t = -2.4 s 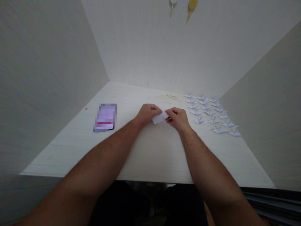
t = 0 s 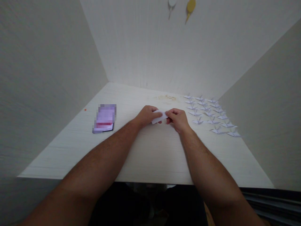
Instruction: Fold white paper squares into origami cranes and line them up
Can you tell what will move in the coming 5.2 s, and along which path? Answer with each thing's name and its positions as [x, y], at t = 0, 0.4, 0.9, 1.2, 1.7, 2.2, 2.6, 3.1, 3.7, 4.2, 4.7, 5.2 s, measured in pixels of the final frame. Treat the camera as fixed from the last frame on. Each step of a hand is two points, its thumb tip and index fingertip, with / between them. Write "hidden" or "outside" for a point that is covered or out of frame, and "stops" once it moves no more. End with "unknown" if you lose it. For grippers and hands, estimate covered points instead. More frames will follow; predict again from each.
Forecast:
left hand: [163, 115]/[161, 117] [163, 116]/[161, 118] [163, 115]/[160, 116] [163, 115]/[160, 117] [164, 114]/[161, 116] [164, 115]/[161, 116] [162, 114]/[161, 115] [162, 114]/[161, 114] [163, 118]/[162, 118] [163, 118]/[161, 118] [162, 115]/[160, 115] [158, 113]/[161, 110]
right hand: [165, 112]/[167, 115] [164, 115]/[166, 117] [164, 113]/[171, 117] [164, 114]/[166, 115] [164, 114]/[166, 116] [162, 116]/[165, 120] [162, 117]/[164, 120] [162, 118]/[165, 121] [163, 117]/[165, 119] [163, 117]/[165, 120] [163, 114]/[172, 119] [166, 112]/[168, 117]

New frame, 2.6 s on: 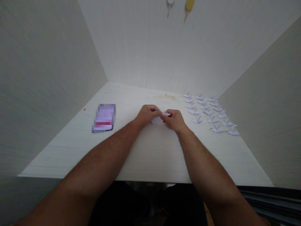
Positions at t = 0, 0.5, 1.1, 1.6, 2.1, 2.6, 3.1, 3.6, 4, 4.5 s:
partly folded white paper square: [159, 117] [160, 118] [160, 121] [159, 122] [158, 119] [159, 117] [164, 108] [165, 115] stops
right hand: [161, 116]/[163, 120] [162, 117]/[164, 120] [163, 116]/[164, 118] [163, 117]/[165, 120] [162, 114]/[172, 119] [165, 111]/[167, 116] [164, 109]/[164, 116] [165, 111]/[166, 114] [165, 111]/[166, 114] [164, 112]/[162, 111]

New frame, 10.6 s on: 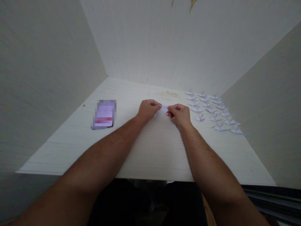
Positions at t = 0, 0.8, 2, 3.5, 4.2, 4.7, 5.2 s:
right hand: [168, 106]/[169, 110] [165, 109]/[167, 111] [167, 106]/[169, 109] [164, 110]/[165, 112] stops

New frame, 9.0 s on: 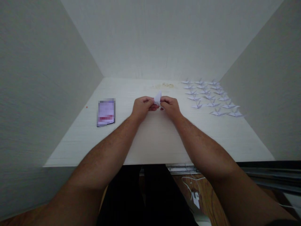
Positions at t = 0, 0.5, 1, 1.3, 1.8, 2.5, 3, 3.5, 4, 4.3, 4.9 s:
left hand: [156, 100]/[155, 101] [156, 102]/[157, 101] [154, 101]/[154, 99] [154, 101]/[153, 98] [153, 99]/[151, 96] [155, 100]/[152, 98] [158, 102]/[154, 103] [158, 102]/[154, 102] [158, 102]/[156, 103] [157, 100]/[155, 101] [158, 102]/[156, 104]

